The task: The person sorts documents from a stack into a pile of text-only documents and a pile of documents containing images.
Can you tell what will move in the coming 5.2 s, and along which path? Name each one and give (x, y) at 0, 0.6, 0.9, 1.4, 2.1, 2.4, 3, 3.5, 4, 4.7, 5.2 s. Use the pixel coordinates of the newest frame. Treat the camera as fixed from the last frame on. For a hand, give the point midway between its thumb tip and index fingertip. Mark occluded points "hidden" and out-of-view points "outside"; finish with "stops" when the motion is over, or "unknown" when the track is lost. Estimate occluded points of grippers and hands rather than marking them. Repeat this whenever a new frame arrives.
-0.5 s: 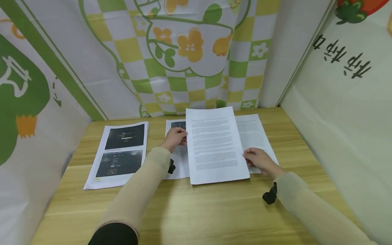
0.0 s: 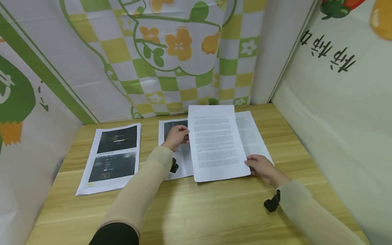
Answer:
text-only printed sheet: (216, 142) (224, 139) (231, 144) (237, 141) stops
left hand: (192, 130) (200, 128) (208, 133) (214, 130) (220, 133) (219, 135) (219, 137) (216, 136) (201, 131) (142, 138) (133, 147)
right hand: (246, 161) (258, 160) (263, 159) (271, 157) (274, 150) (275, 151) (276, 151) (274, 153) (269, 145) (226, 143) (218, 148)

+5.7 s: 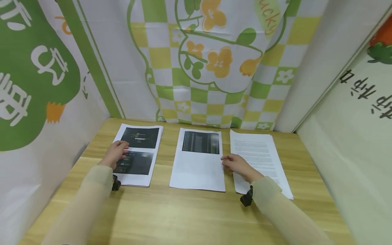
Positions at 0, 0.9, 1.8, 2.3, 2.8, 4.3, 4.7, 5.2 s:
sheet with two dark screenshots: (138, 151) (138, 151) (138, 151) (133, 150) (134, 150) (141, 155) (142, 153) (147, 151)
left hand: (131, 142) (111, 150) (111, 150) (113, 149) (116, 151) (122, 145) (121, 144) (126, 142)
right hand: (224, 161) (179, 157) (158, 164) (156, 162) (155, 162) (168, 164) (171, 166) (178, 165)

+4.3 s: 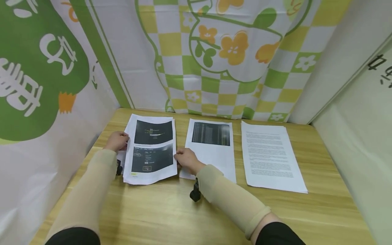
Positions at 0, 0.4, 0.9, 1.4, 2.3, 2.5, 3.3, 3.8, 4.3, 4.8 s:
sheet with two dark screenshots: (151, 147) (152, 145) (156, 143) (155, 142) (170, 144) (175, 145) (194, 143) (202, 143) (208, 145) (211, 145)
left hand: (132, 137) (131, 136) (136, 134) (133, 134) (150, 135) (155, 134) (174, 133) (183, 132) (189, 132) (192, 133)
right hand: (178, 156) (182, 158) (188, 158) (186, 160) (201, 163) (205, 164) (223, 165) (231, 165) (238, 165) (239, 166)

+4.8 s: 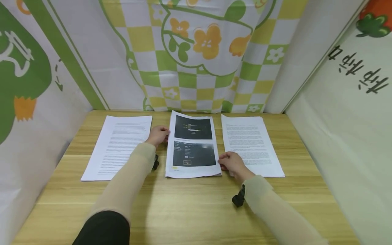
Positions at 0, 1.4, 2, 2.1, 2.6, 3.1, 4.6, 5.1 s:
left hand: (173, 131) (173, 132) (171, 134) (171, 134) (165, 135) (141, 129) (98, 142) (102, 143)
right hand: (221, 159) (223, 158) (222, 159) (222, 159) (222, 160) (212, 155) (161, 154) (154, 157)

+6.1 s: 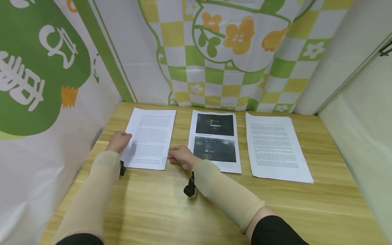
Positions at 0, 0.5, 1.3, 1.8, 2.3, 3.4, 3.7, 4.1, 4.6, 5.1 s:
text-only printed sheet: (148, 137) (148, 138) (149, 142) (154, 145) (160, 142) (188, 139) (195, 138) (205, 138) (217, 137) (235, 138)
left hand: (131, 135) (132, 134) (133, 135) (135, 137) (138, 131) (163, 126) (171, 126) (179, 125) (192, 124) (209, 125)
right hand: (171, 151) (172, 151) (175, 150) (180, 151) (189, 152) (217, 152) (225, 153) (234, 154) (247, 155) (264, 161)

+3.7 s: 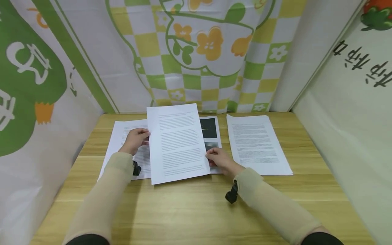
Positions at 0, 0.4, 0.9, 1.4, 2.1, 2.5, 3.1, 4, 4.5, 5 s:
text-only printed sheet: (177, 142) (186, 141) (198, 140) (215, 140) (224, 141) (236, 141) (248, 142) (258, 145) stops
left hand: (154, 133) (162, 131) (174, 129) (191, 128) (200, 129) (212, 128) (224, 129) (234, 132) stops
right hand: (208, 155) (217, 155) (229, 154) (245, 158) (258, 164) (271, 162) (284, 164) (295, 164) stops

